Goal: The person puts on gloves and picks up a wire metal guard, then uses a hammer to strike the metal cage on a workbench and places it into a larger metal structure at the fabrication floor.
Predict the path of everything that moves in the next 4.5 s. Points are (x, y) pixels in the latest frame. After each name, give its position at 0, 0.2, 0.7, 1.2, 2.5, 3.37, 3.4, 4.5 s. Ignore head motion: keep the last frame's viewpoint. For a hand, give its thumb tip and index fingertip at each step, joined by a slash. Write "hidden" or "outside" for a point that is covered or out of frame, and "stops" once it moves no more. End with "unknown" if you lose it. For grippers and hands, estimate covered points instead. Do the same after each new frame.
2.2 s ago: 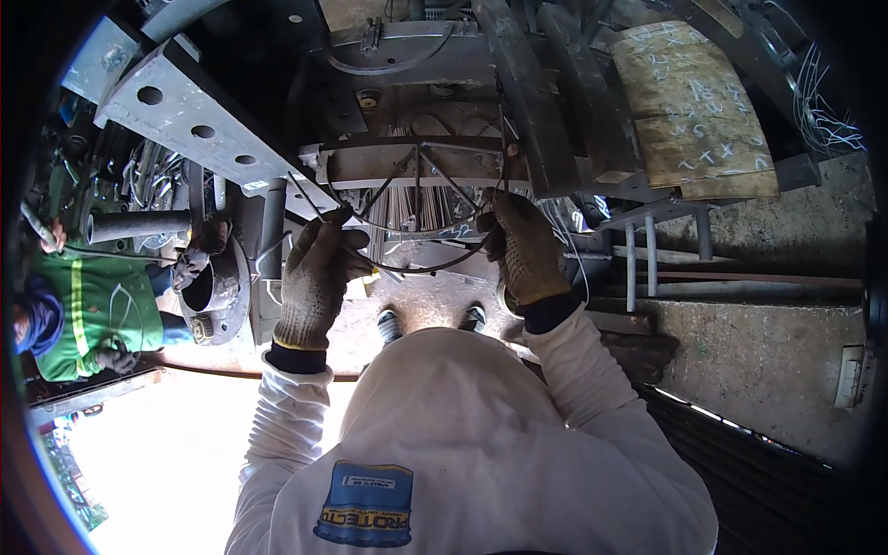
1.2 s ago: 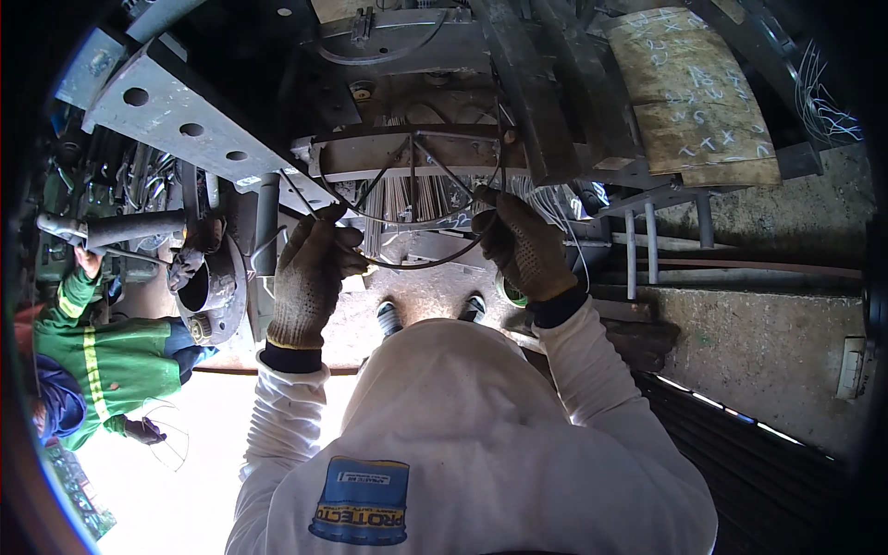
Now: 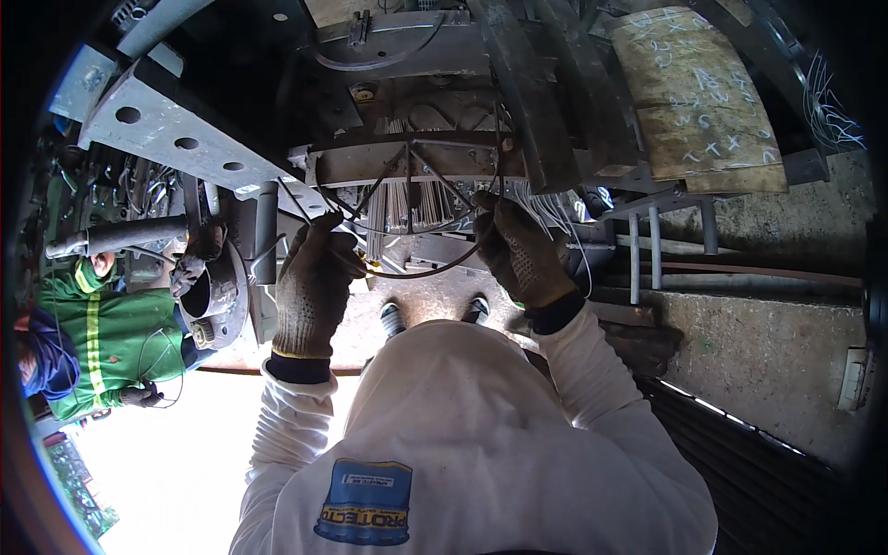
U-shaped bent metal rod: (412, 276) (413, 276) (410, 266) (402, 237) (520, 239) (404, 273) stops
left hand: (338, 238)/(348, 219) (338, 234)/(337, 214) (309, 194)/(326, 186) (313, 125)/(315, 153) (292, 250)/(243, 198) (329, 231)/(347, 220) (329, 230)/(347, 220) (324, 224)/(341, 216)
right hand: (505, 207)/(480, 201) (503, 201)/(463, 186) (495, 207)/(461, 188) (485, 213)/(458, 205) (464, 253)/(445, 268) (478, 229)/(449, 246) stops

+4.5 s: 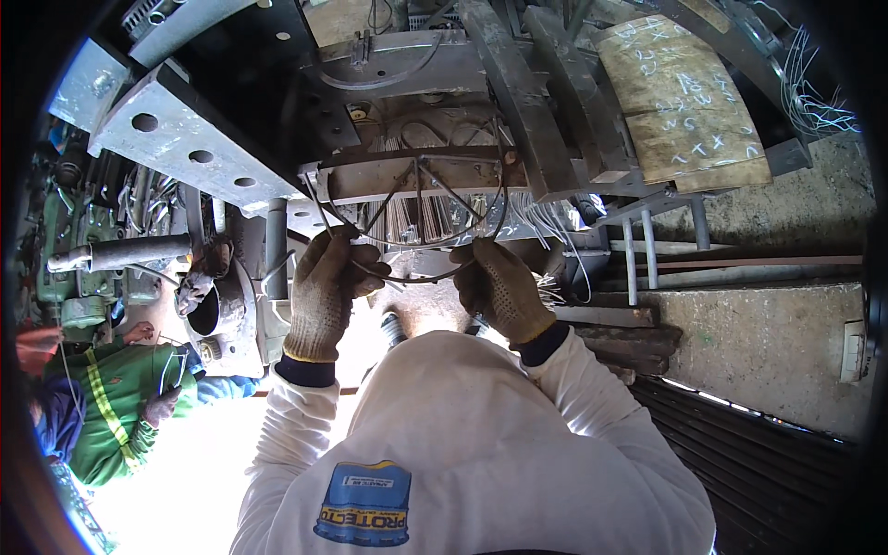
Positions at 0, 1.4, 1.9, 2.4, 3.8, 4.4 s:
U-shaped bent metal rod: (415, 280) (415, 284) (416, 290) (416, 285) (416, 279) (291, 333)
left hand: (339, 236)/(354, 229) (326, 235)/(350, 233) (344, 250)/(356, 238) (340, 243)/(355, 232) (329, 226)/(344, 219) (240, 439)/(242, 416)
right hand: (483, 237)/(458, 259) (510, 218)/(467, 199) (501, 221)/(463, 213) (501, 217)/(459, 212) (478, 229)/(470, 239) (408, 299)/(381, 279)

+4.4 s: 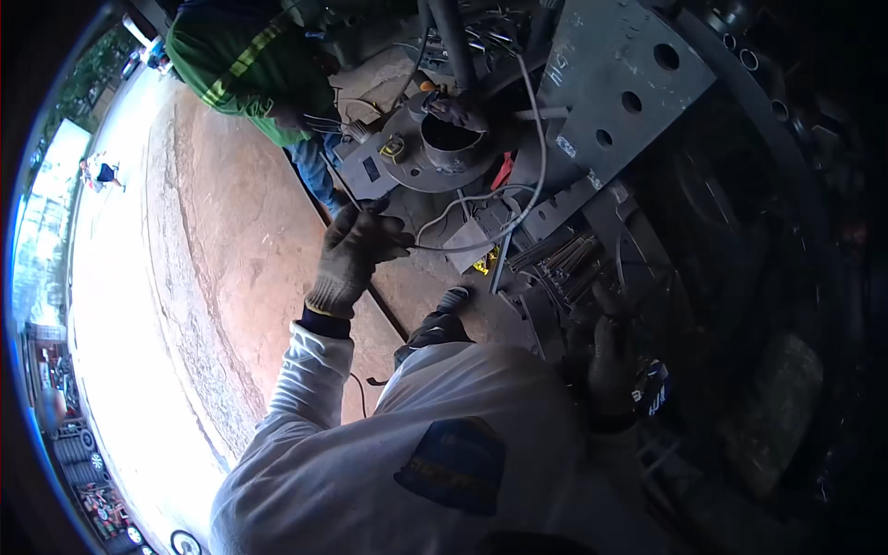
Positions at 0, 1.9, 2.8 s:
U-shaped bent metal rod: (511, 228) (398, 160) hidden
left hand: (364, 210)/(383, 202) (391, 161)/(382, 155) (382, 219)/(384, 214)
right hand: (604, 319)/(600, 289) (521, 349)/(525, 345) (493, 379)/(497, 378)

